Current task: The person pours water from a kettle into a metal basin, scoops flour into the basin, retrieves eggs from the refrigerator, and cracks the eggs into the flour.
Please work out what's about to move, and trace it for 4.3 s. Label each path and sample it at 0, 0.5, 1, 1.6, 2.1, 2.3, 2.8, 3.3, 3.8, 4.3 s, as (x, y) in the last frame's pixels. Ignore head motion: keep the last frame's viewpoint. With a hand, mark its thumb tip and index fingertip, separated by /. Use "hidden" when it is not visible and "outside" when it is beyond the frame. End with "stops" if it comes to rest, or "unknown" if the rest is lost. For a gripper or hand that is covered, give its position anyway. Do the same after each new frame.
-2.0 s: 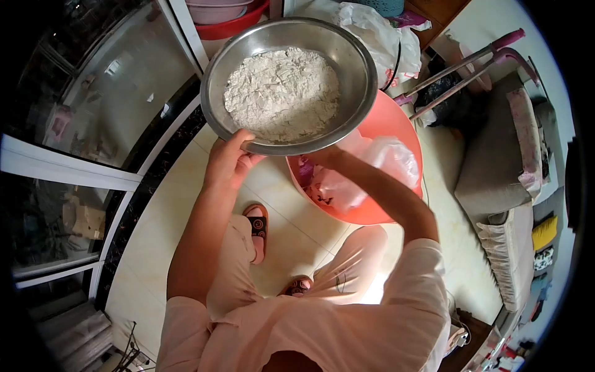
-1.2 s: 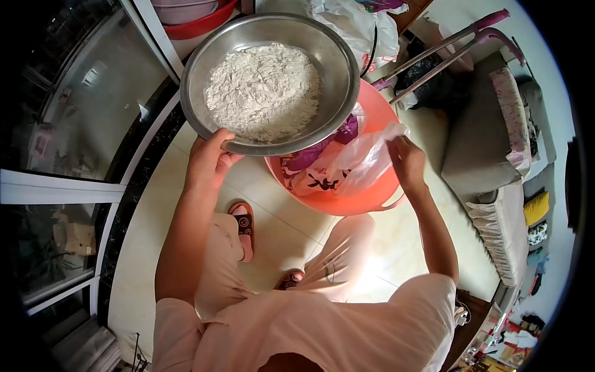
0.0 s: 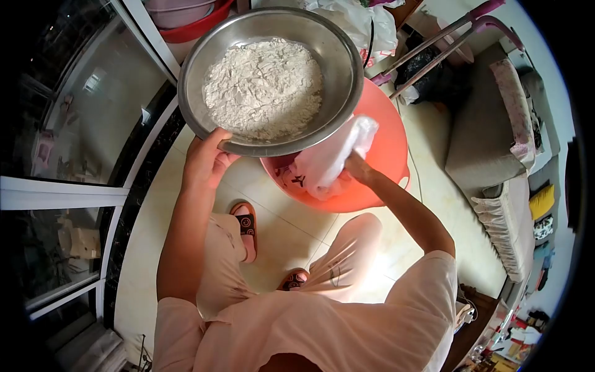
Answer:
translucent white plastic bag: (333, 158) (326, 161) (346, 167) (349, 166) (352, 159) (354, 164) (355, 168) (361, 176) (319, 163) (341, 171)
right hand: (332, 160)/(327, 151) (306, 166)/(303, 155) (331, 165)/(331, 155) (317, 179)/(313, 173) (335, 161)/(335, 156) (346, 162)/(347, 157) (343, 175)/(344, 171) (392, 181)/(394, 176) (338, 122)/(341, 125) (362, 167)/(367, 170)

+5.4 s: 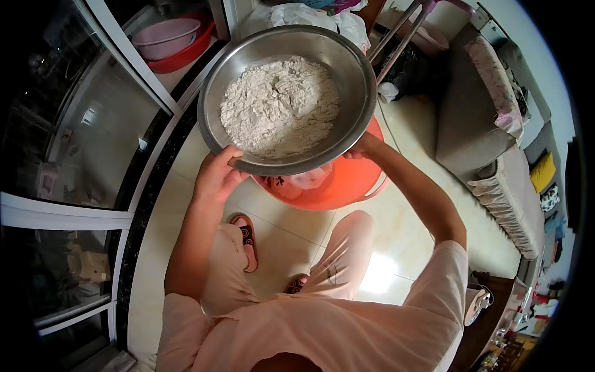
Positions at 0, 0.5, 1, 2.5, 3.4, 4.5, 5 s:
metal basin of flour: (287, 100) (281, 98) (283, 98) (282, 108) (285, 95) (452, 35) hidden
pink plastic scoop: hidden hidden (344, 153) (292, 44) (318, 60) (513, 52) hidden
left hand: (237, 149)/(242, 142) (247, 141)/(246, 142) (255, 139)/(253, 133) (255, 145)/(251, 135) (258, 138)/(254, 131) (416, 40)/(369, 38) unknown

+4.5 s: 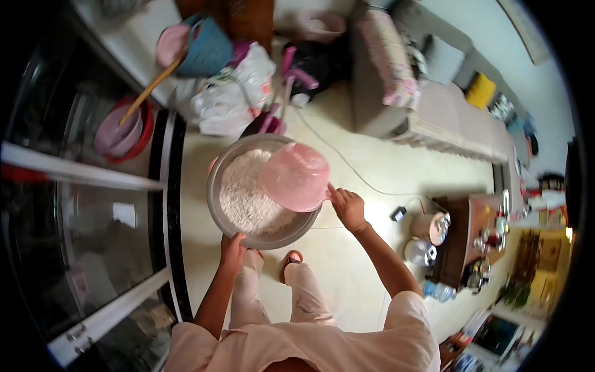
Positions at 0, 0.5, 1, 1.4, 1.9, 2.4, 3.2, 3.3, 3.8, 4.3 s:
metal basin of flour: (264, 192) (397, 216) (470, 251) (483, 254) (491, 234) (486, 216) (481, 213) stops
pink plastic scoop: (296, 177) (458, 216) (504, 256) (515, 260) (515, 242) (495, 256) (488, 248) (490, 245) (464, 209) (332, 190)
left hand: (243, 235)/(239, 224) (358, 238)/(355, 226) (450, 259)/(450, 253) (471, 254)/(470, 248) (484, 229)/(483, 224) (480, 214)/(479, 209) (466, 215)/(463, 211) (454, 212)/(453, 211) (356, 221)/(352, 223) (283, 204)/(267, 200)
right hand: (335, 199)/(332, 183) (456, 270)/(454, 264) (500, 284)/(494, 287) (509, 282)/(505, 286) (512, 257)/(508, 257) (495, 261)/(492, 261) (488, 256)/(486, 255) (489, 255)/(486, 255) (466, 236)/(461, 237) (348, 217)/(346, 218)

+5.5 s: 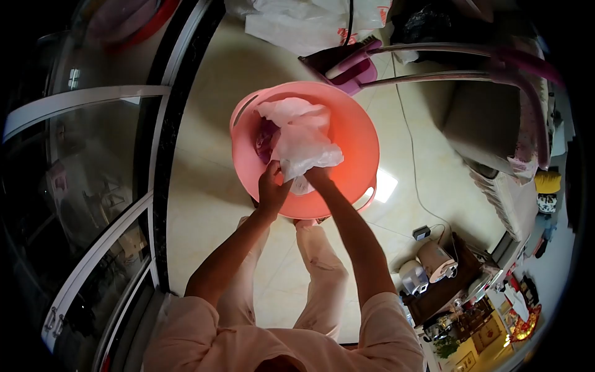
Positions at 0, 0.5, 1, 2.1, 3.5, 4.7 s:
pink plastic scoop: hidden hidden hidden hidden (328, 167) (329, 230)
translucent white plastic bag: (301, 141) (316, 144) (325, 150) (349, 178) (314, 151) (324, 161)
purple flour bag: (266, 139) (266, 139) (283, 134) (291, 147) hidden (295, 123)
left hand: (293, 176)/(287, 168) (290, 178)/(281, 162) (276, 146)/(273, 144) (342, 163)/(325, 165) (281, 129)/(283, 117) (287, 160)/(276, 135)
right hand: (303, 158)/(305, 150) (311, 159)/(313, 151) (313, 158)/(315, 152) (340, 185)/(342, 182) (353, 194)/(362, 195) (363, 275)/(360, 271)

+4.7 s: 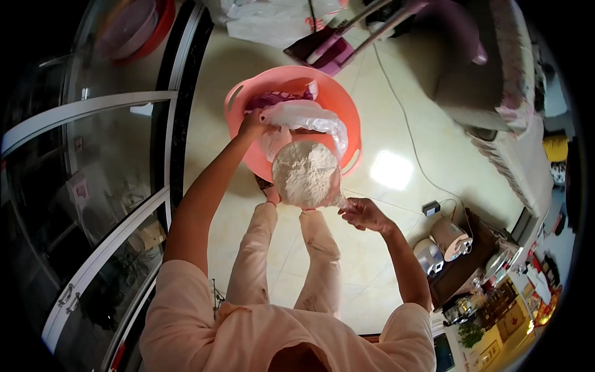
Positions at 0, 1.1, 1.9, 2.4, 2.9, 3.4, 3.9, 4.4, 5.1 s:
metal basin of flour: hidden (498, 262) (498, 262) (498, 262) (495, 258) (500, 277) (493, 308) (466, 342) outside
pink plastic scoop: (307, 175) (500, 333) (503, 283) (503, 282) (504, 286) (506, 300) (494, 332) (466, 364) outside
translucent white plastic bag: (305, 126) (400, 198) hidden hidden hidden hidden hidden hidden hidden
left hand: (273, 130)/(263, 111) (394, 230)/(391, 229) (481, 254)/(480, 250) (496, 264)/(494, 256) (494, 259)/(494, 252) (502, 274)/(502, 269) (496, 305)/(496, 300) (470, 340)/(471, 335) (434, 368)/(434, 366)
right hand: (346, 218)/(343, 215) (479, 357)/(478, 354) (496, 290)/(494, 291) (495, 290)/(495, 291) (496, 294)/(495, 295) (498, 309)/(497, 311) (485, 343)/(484, 343) outside outside

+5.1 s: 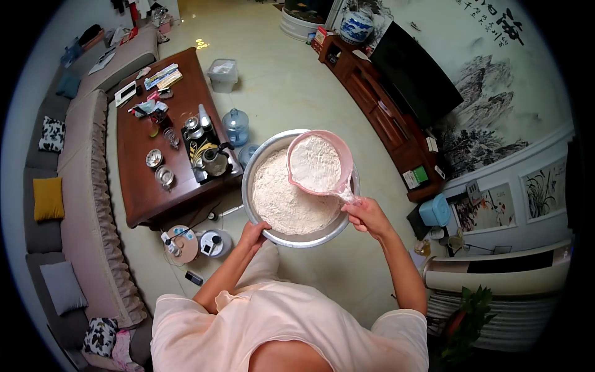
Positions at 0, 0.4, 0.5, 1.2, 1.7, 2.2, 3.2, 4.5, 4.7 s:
metal basin of flour: (300, 188) (318, 143) (321, 129) (303, 44) (271, 14) outside outside outside outside
pink plastic scoop: (320, 164) (336, 104) (337, 91) (311, 20) outside outside outside outside outside
left hand: (268, 226)/(268, 219) (288, 170)/(287, 164) (292, 153)/(291, 148) (292, 53)/(287, 53) (264, 19)/(261, 21) outside/(243, 0) outside outside outside
right hand: (348, 207)/(346, 210) (362, 134)/(361, 138) (364, 117)/(363, 122) (332, 27)/(334, 29) outside outside outside outside outside

